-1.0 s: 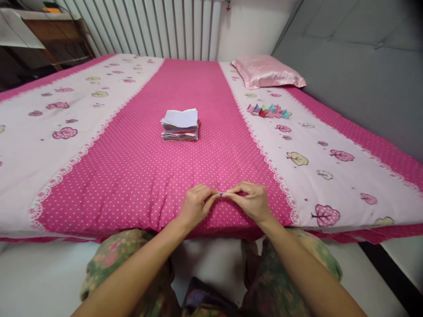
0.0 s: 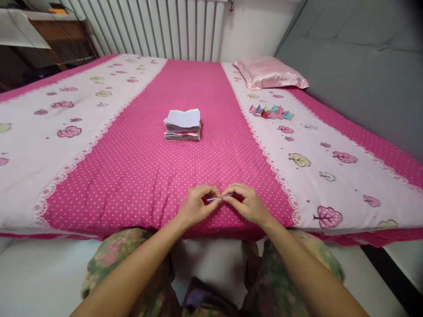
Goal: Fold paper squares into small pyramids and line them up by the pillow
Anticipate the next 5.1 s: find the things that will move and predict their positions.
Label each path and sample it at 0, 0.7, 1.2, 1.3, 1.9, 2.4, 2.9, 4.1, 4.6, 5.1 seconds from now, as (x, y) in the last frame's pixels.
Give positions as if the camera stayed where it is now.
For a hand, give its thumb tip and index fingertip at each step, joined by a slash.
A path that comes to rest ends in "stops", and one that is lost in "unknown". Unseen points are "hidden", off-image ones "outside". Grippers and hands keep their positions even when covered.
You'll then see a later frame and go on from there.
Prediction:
folded lavender paper pyramid: (219, 198) (223, 195) (228, 185) (226, 189) (220, 193) (220, 196) (223, 198) (218, 191) (221, 193) (222, 198)
left hand: (220, 199)/(219, 199) (223, 193)/(214, 197) (212, 186)/(205, 187) (216, 190)/(212, 182) (218, 189)/(219, 189) (219, 191)/(220, 190) (223, 195)/(223, 191) (223, 197)/(223, 184) (227, 199)/(220, 193) (228, 202)/(222, 211)
right hand: (225, 197)/(222, 198) (226, 192)/(225, 192) (235, 184)/(233, 184) (233, 186)/(232, 186) (223, 196)/(222, 192) (223, 198)/(220, 194) (222, 199)/(224, 190) (224, 196)/(219, 191) (223, 193)/(223, 192) (222, 194)/(225, 199)

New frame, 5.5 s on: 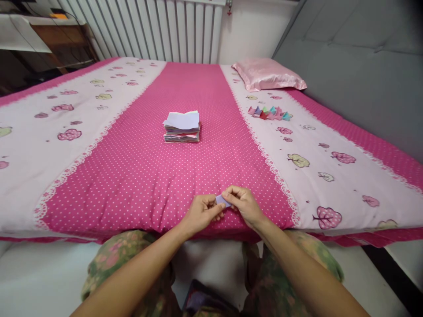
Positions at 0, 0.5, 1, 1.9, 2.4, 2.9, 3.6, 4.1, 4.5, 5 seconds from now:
folded lavender paper pyramid: (222, 201) (219, 191) (220, 192) (218, 191) (221, 190) stops
left hand: (228, 205)/(225, 212) (227, 198)/(226, 203) (225, 200)/(224, 203) (217, 194)/(218, 187) (223, 192)/(225, 190) (224, 194)/(225, 193) (222, 196)/(225, 196) (221, 197)/(223, 197) (219, 197)/(221, 199) (218, 196)/(220, 199)
right hand: (222, 194)/(227, 202) (222, 194)/(221, 193) (222, 195)/(222, 194) (224, 192)/(221, 191) (228, 192)/(225, 190) (228, 193)/(227, 192) (227, 197)/(225, 196) stops

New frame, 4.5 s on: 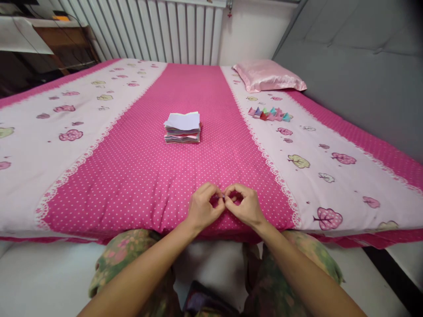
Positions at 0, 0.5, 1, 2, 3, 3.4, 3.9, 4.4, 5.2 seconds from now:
left hand: (219, 198)/(222, 199) (218, 197)/(221, 199) (212, 194)/(215, 194) (209, 193)/(211, 193) (215, 195)/(218, 188) (219, 197)/(218, 190) (220, 192)/(217, 193) (217, 192)/(216, 192) (214, 190)/(214, 192)
right hand: (227, 198)/(226, 199) (228, 197)/(227, 198) (230, 191)/(229, 192) (231, 189)/(230, 189) (230, 197)/(220, 193) (230, 197)/(220, 193) (228, 196)/(220, 193) (225, 191)/(222, 188) (226, 190)/(224, 190)

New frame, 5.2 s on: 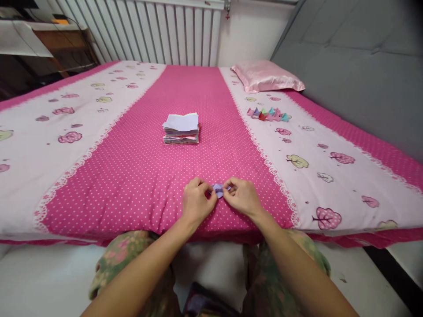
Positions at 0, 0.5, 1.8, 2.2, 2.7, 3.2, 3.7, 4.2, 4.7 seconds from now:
folded lavender paper pyramid: (219, 190) (217, 192) (216, 191) (217, 190) (219, 192) (218, 193) (217, 190) (219, 191) (223, 182)
left hand: (213, 191)/(213, 193) (214, 191)/(214, 193) (211, 190)/(210, 193) (214, 190)/(214, 194) (212, 189)/(213, 193) (211, 189)/(212, 192) (213, 193)/(213, 191) (189, 176)/(192, 172) (187, 177)/(191, 178)

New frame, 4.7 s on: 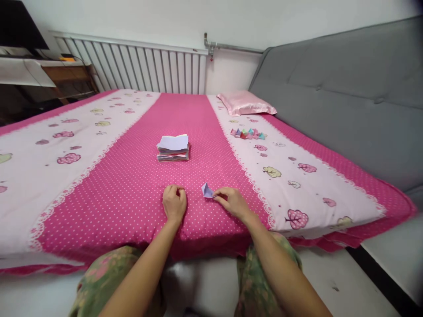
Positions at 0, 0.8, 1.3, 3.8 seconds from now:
folded lavender paper pyramid: (208, 191) (255, 147) (235, 130) (233, 134)
left hand: (180, 190)/(183, 192) (227, 152)/(230, 156) (249, 144)/(252, 152) unknown
right hand: (216, 197)/(213, 197) (261, 151)/(257, 151) (240, 133)/(237, 134) (200, 143)/(197, 140)

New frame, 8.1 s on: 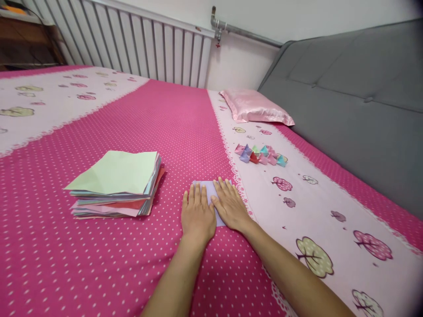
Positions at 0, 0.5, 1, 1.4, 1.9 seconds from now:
flat lavender paper square: (213, 202) (218, 202) (225, 252) hidden hidden
left hand: (210, 201)/(203, 187) (191, 190)/(179, 179) (160, 300)/(158, 256) unknown
right hand: (214, 197)/(215, 182) (237, 187)/(244, 177) (249, 255)/(257, 225) outside outside

